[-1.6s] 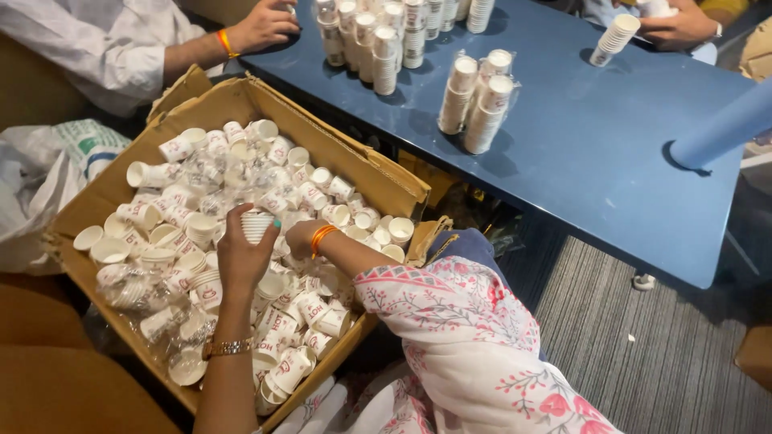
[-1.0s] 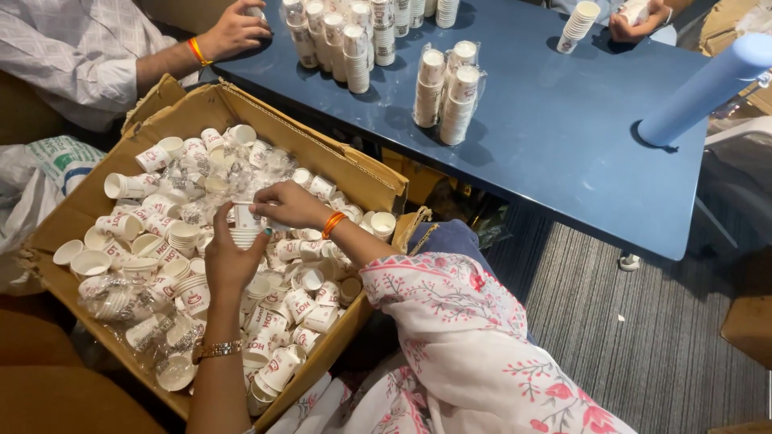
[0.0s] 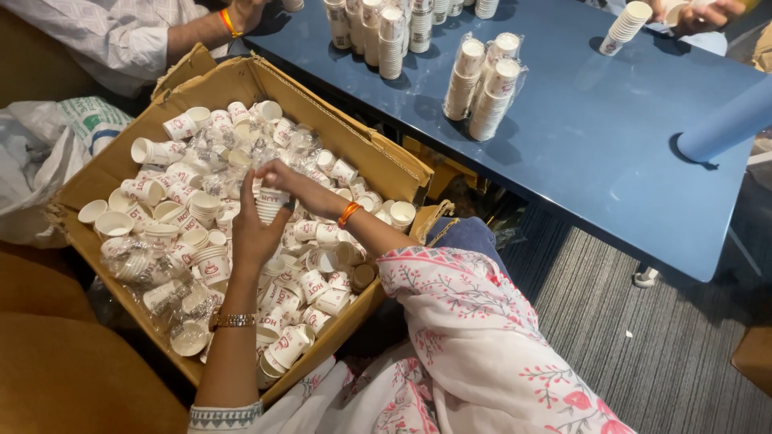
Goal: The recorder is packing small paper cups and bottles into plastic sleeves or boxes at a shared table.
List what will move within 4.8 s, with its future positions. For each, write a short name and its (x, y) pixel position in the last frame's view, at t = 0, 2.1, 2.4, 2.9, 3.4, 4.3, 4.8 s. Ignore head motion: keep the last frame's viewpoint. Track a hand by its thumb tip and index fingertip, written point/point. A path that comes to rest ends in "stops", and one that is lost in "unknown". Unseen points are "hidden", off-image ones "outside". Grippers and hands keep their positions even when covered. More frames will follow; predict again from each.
stack of nested white paper cups: (270, 205) (314, 239) (315, 235) (279, 219) (265, 215) (274, 222) (287, 225)
white paper cup with red print: hidden (323, 221) (334, 215) (282, 183) hidden hidden hidden
white paper cup with red print: hidden (338, 249) (347, 244) (317, 203) (281, 154) (283, 165) (304, 146)
left hand: (292, 206)/(250, 171) (331, 246)/(318, 218) (330, 242)/(314, 211) (277, 198)/(274, 187) (250, 187)/(263, 189) (274, 186)/(261, 171) (298, 199)/(274, 177)
right hand: (269, 176)/(257, 176) (321, 220)/(324, 204) (328, 216)/(333, 200) (277, 185)/(275, 173) (284, 152)/(291, 145) (285, 160)/(280, 149) (290, 144)/(308, 144)

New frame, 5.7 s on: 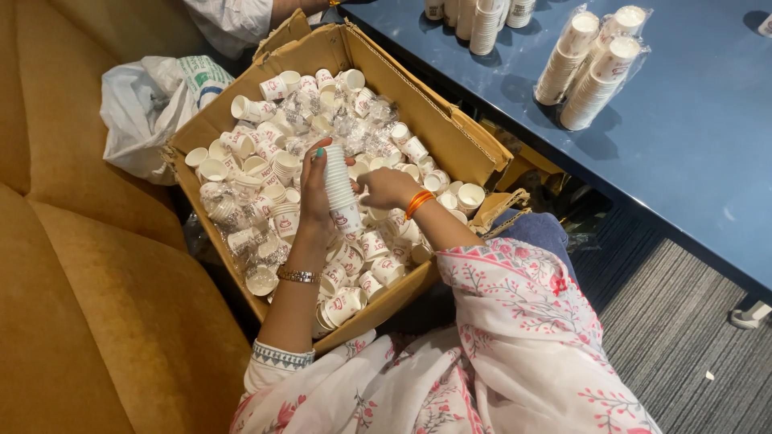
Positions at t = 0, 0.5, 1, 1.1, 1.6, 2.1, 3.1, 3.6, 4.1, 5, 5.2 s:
stack of nested white paper cups: (340, 188) (344, 191) (349, 195) (349, 195) (353, 198) (342, 193) (346, 195) (345, 190) (352, 205) (341, 192) (341, 193)
white paper cup with red print: (361, 128) (361, 128) (361, 131) (361, 133) (362, 147) (329, 145) hidden hidden hidden hidden hidden
white paper cup with red print: hidden hidden hidden hidden hidden hidden (366, 126) (344, 143) hidden hidden hidden
left hand: (322, 151)/(329, 138) (329, 154)/(331, 138) (347, 158)/(346, 145) (346, 157)/(347, 143) (356, 162)/(359, 154) (328, 158)/(351, 144) (336, 156)/(348, 138) (347, 160)/(353, 148) (366, 175)/(356, 150) (343, 160)/(340, 153) (343, 162)/(340, 154)
right hand: (362, 194)/(362, 185) (358, 152)/(369, 126) (363, 128)/(361, 131) (363, 128)/(361, 130) (365, 129)/(369, 158) (355, 163)/(353, 152) (378, 119)/(384, 106) (366, 128)/(354, 119) (368, 155)/(353, 129) (394, 229)/(388, 225) (390, 226)/(387, 220)

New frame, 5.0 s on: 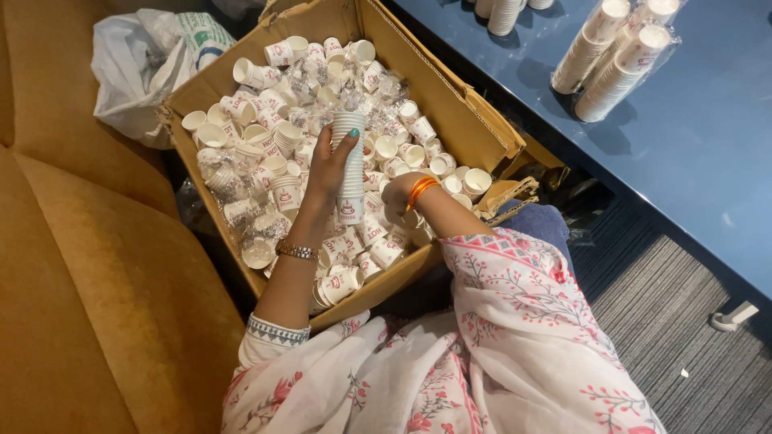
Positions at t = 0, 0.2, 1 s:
left hand: (353, 134)/(350, 126) (354, 136)/(350, 128) (377, 156)/(373, 141)
right hand: (399, 210)/(392, 206) (395, 207)/(391, 200) (387, 119)/(380, 117)

